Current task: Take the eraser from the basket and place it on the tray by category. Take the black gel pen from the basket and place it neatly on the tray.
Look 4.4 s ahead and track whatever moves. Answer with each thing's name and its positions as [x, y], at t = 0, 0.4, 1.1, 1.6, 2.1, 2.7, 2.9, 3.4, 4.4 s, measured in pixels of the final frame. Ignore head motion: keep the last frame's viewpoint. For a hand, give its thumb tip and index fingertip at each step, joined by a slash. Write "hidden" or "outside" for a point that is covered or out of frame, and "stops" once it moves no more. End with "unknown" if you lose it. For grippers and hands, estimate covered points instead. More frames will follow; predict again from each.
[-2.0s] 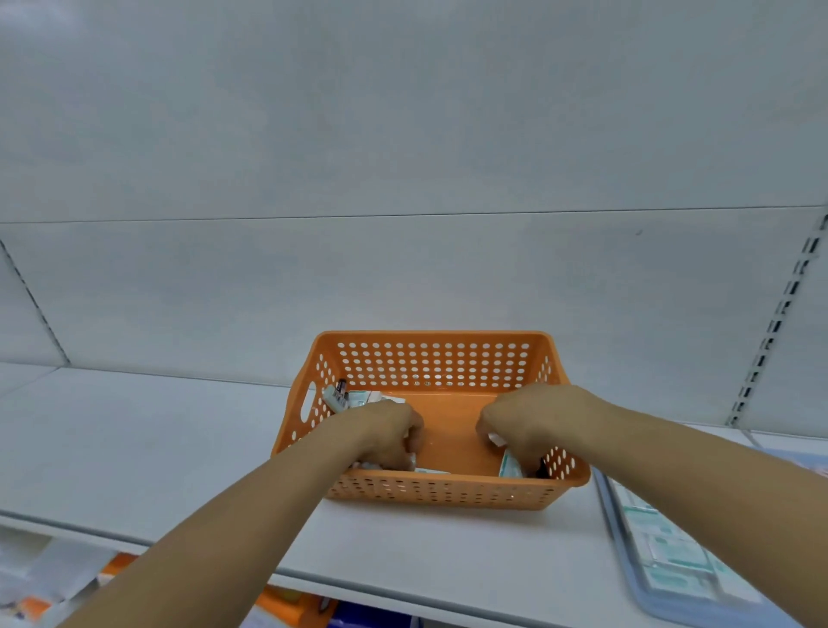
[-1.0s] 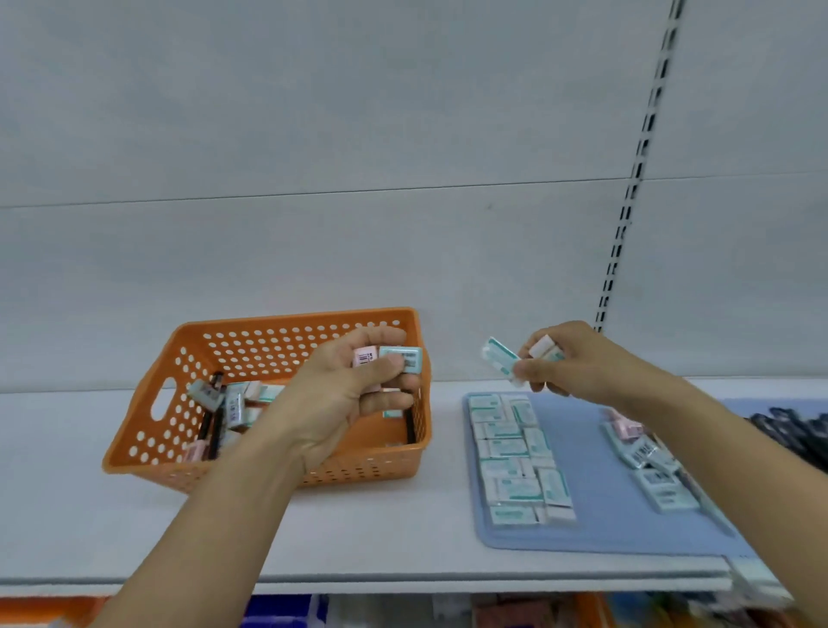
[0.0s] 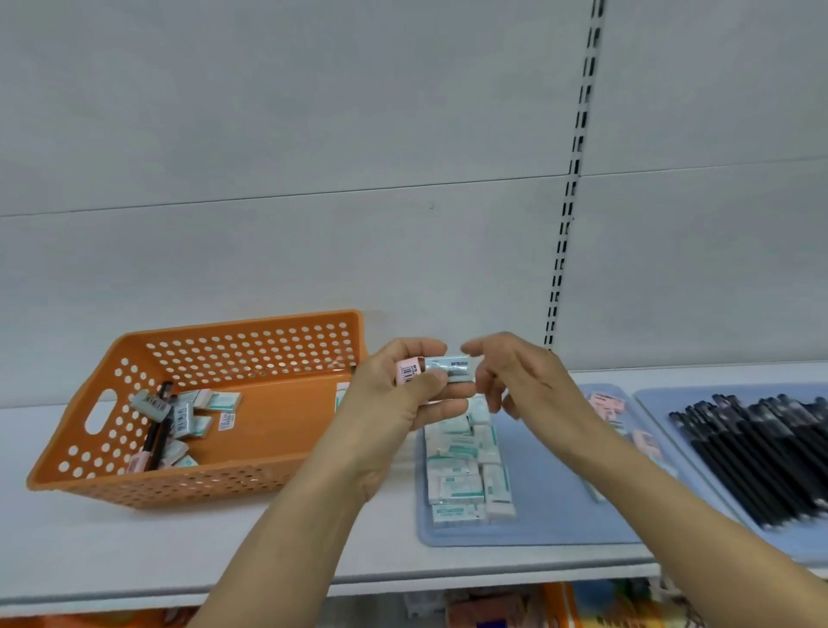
orange perforated basket: [207, 409] [207, 409] [207, 409] [207, 409] [263, 402] [245, 402] [241, 400] [229, 403] [210, 402]
small pink eraser: [409, 372] [554, 414] [588, 415] hidden hidden hidden hidden hidden hidden
pale blue barcode eraser: [449, 369] [568, 384] [603, 413] hidden hidden hidden hidden hidden hidden
pale green eraser: [150, 405] [150, 405] [150, 405] [150, 405] [150, 405] [139, 406] [121, 404] [126, 405] hidden
bunch of black gel pens: [159, 430] [159, 430] [159, 430] [159, 430] [159, 430] [159, 430] [159, 430] [260, 443] [248, 335]
left hand: [442, 369]/[448, 350] [535, 351]/[574, 375] [571, 406]/[577, 400] [289, 385]/[308, 370] [77, 417]/[102, 410] [70, 430]/[94, 420] [73, 425]/[97, 414] [72, 425]/[92, 421] [213, 333]/[248, 324]
right hand: [481, 342]/[462, 359] [581, 375]/[579, 371] [614, 401]/[601, 407] [404, 361]/[387, 359] [159, 433]/[163, 440] [114, 437]/[131, 431] [115, 428]/[125, 432] [248, 469]/[249, 456] [193, 296]/[196, 330]

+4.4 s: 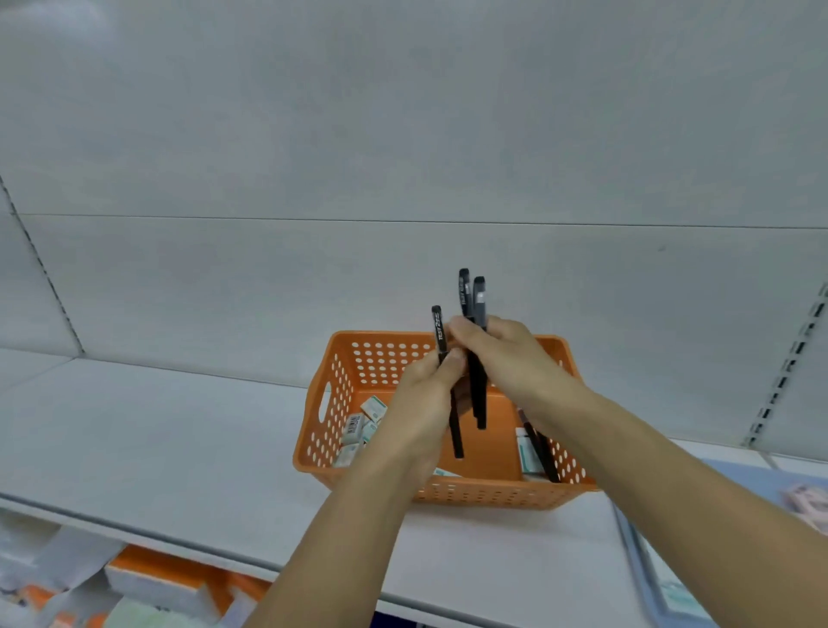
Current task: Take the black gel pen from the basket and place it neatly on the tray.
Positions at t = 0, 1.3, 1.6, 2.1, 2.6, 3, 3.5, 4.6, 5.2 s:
orange perforated basket: [446, 420] [446, 420] [446, 420] [446, 420] [456, 419] [460, 433] [455, 419] [407, 410] [407, 410]
bunch of black gel pens: [471, 356] [362, 381] [390, 384] [404, 373] [308, 371] [294, 385] [305, 375] [556, 341] outside
pair of black gel pens: [541, 449] [504, 428] [478, 387] [438, 329] hidden hidden hidden hidden hidden
single black gel pen: hidden hidden hidden hidden hidden [465, 501] [455, 401] hidden hidden
left hand: [457, 352]/[485, 348] [370, 369]/[387, 368] [396, 367]/[414, 365] [424, 352]/[431, 384] [327, 393]/[313, 389] [323, 398]/[308, 392] [327, 383]/[317, 388] [651, 336]/[630, 318] outside
right hand: [450, 314]/[437, 346] [492, 426]/[498, 421] [463, 367]/[466, 378] [425, 331]/[431, 355] [484, 474]/[485, 496] [478, 501]/[486, 510] [478, 406]/[479, 424] [626, 348]/[574, 330] outside

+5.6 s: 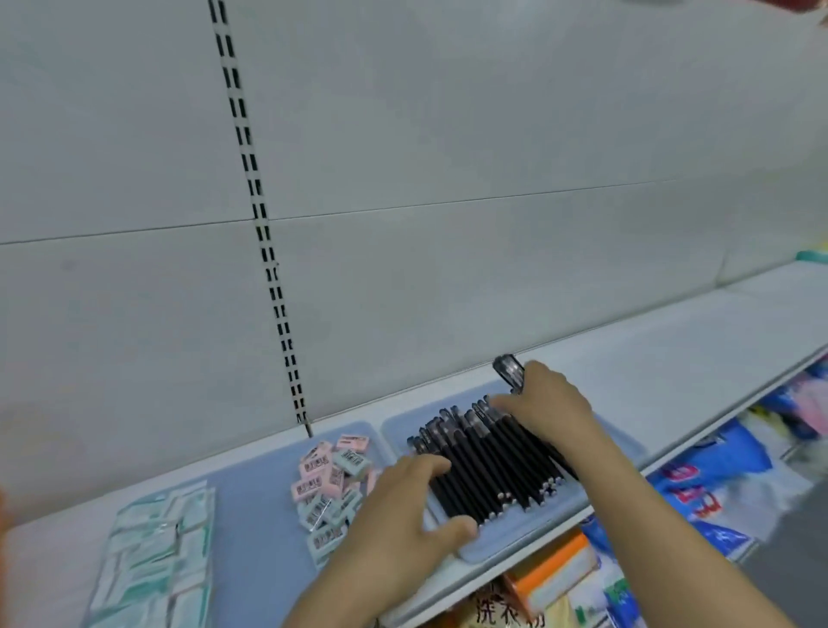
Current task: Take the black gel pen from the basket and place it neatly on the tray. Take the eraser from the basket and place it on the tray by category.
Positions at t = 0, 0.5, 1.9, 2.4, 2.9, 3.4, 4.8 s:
orange perforated basket: outside outside [48, 520] [33, 527] outside outside outside
bunch of black gel pens: [524, 391] [546, 427] hidden hidden hidden hidden hidden
white and green eraser: hidden hidden hidden outside outside outside [144, 508]
left hand: [480, 513]/[458, 449] [423, 495]/[422, 442] outside outside outside outside outside
right hand: [494, 400]/[525, 394] [479, 406]/[513, 393] outside outside outside outside [137, 525]/[134, 531]

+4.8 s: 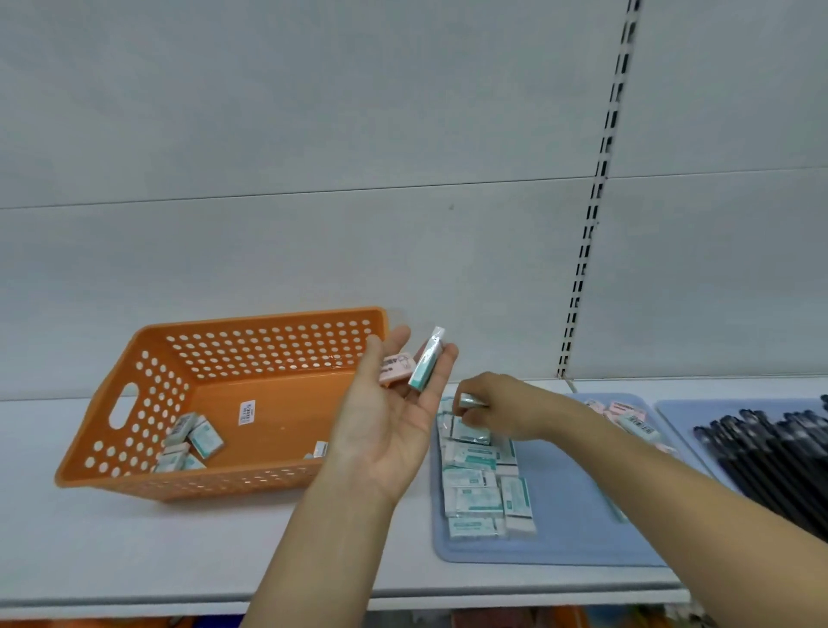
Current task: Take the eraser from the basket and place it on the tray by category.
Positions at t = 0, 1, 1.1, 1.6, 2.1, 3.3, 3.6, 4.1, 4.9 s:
orange perforated basket: [233, 404] [233, 404] [233, 404] [233, 404] [233, 404] [258, 405] [252, 404] [243, 407] [241, 405]
small pink eraser: [396, 369] [451, 421] [461, 429] [409, 498] [549, 464] hidden hidden hidden hidden
white and green eraser: [426, 360] [488, 424] [488, 437] [470, 491] hidden hidden hidden hidden hidden
white and green eraser: hidden hidden hidden hidden hidden hidden [325, 456] [306, 466] [290, 433]
left hand: [383, 330]/[423, 326] [448, 395]/[477, 396] [456, 404]/[486, 405] [388, 456]/[428, 463] [534, 468]/[530, 451] [120, 416]/[120, 392] [101, 422]/[108, 392] [99, 427]/[98, 398] [175, 388]/[191, 346]
right hand: [466, 413]/[463, 417] [507, 419]/[481, 372] [500, 428]/[475, 415] [488, 505]/[495, 505] [557, 469]/[546, 457] [311, 427]/[299, 423] [273, 447]/[323, 435] [294, 456]/[301, 457] [274, 435]/[294, 438]

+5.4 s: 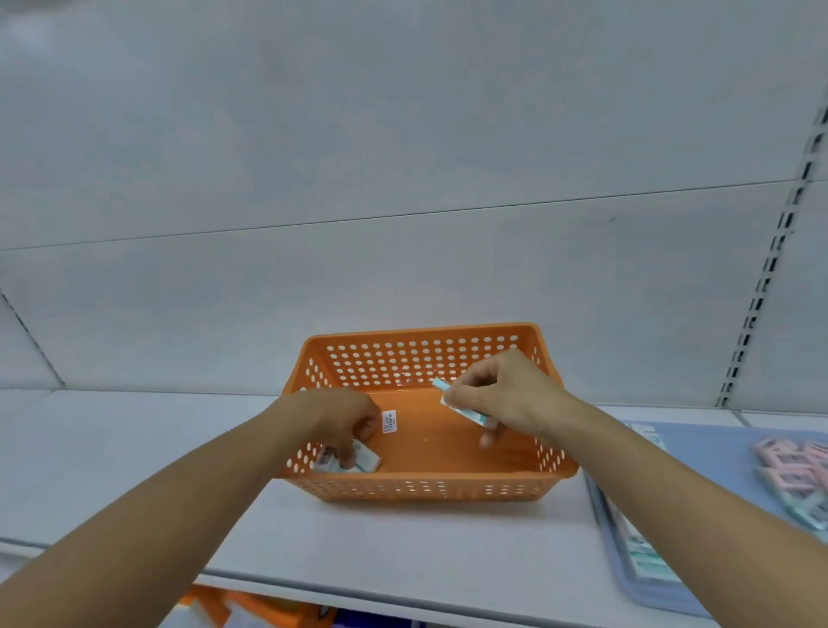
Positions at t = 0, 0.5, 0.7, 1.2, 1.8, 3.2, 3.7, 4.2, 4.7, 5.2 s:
orange perforated basket: [424, 412] [424, 412] [424, 412] [424, 412] [424, 412] [427, 414] [445, 417] [448, 410] [453, 408] [458, 408]
white and green eraser: [364, 457] [448, 387] [517, 384] [690, 489] [658, 475] hidden hidden hidden hidden hidden
white and green eraser: [466, 408] [518, 362] [636, 358] [736, 457] [703, 440] hidden hidden hidden hidden hidden
left hand: [354, 464]/[359, 440] [435, 387]/[440, 379] [501, 390]/[502, 380] [683, 502]/[681, 490] [642, 469]/[637, 458] [291, 410]/[290, 394] [284, 427]/[279, 399] [294, 410]/[293, 386] [299, 411]/[293, 388] [301, 409]/[298, 385]
right hand: [440, 394]/[448, 403] [501, 335]/[489, 356] [624, 329]/[599, 345] [720, 427]/[719, 451] [697, 445]/[703, 457] [409, 445]/[402, 435] [306, 489]/[313, 455] [343, 449]/[350, 447] [322, 479]/[342, 464] [336, 462]/[349, 460]

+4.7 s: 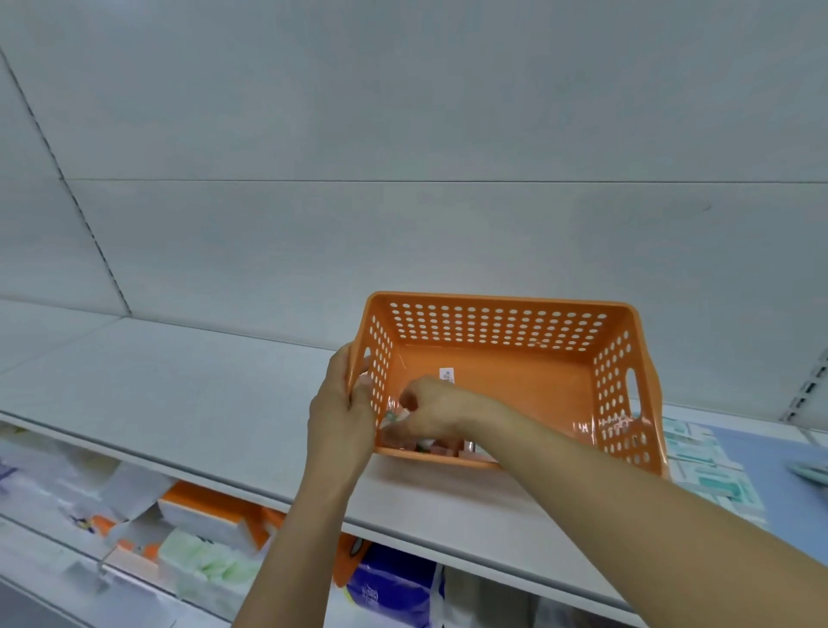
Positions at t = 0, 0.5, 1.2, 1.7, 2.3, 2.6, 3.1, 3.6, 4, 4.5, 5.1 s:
orange perforated basket: [505, 383] [509, 383] [459, 379] stops
small pink eraser: hidden hidden [548, 323] [625, 348] [640, 353] [678, 370] outside outside outside outside hidden
pale blue barcode eraser: hidden hidden [574, 350] [676, 355] [694, 364] [744, 385] outside outside outside outside hidden
white and green eraser: hidden [401, 405] [584, 299] [797, 313] [683, 427] [700, 452] hidden hidden hidden hidden hidden
white and green eraser: hidden hidden hidden [640, 379] [653, 389] [696, 408] outside outside outside outside [822, 514]
left hand: [364, 362]/[358, 340] [366, 360]/[363, 337] [546, 311]/[589, 303] [624, 333]/[659, 332] [631, 333]/[675, 333] [668, 347]/[722, 351] outside outside outside outside [765, 551]/[752, 490]
right hand: [377, 429]/[396, 418] [391, 415]/[402, 415] [570, 308]/[554, 311] [775, 310]/[754, 305] [676, 410]/[669, 419] [706, 385]/[691, 400] outside outside outside outside outside

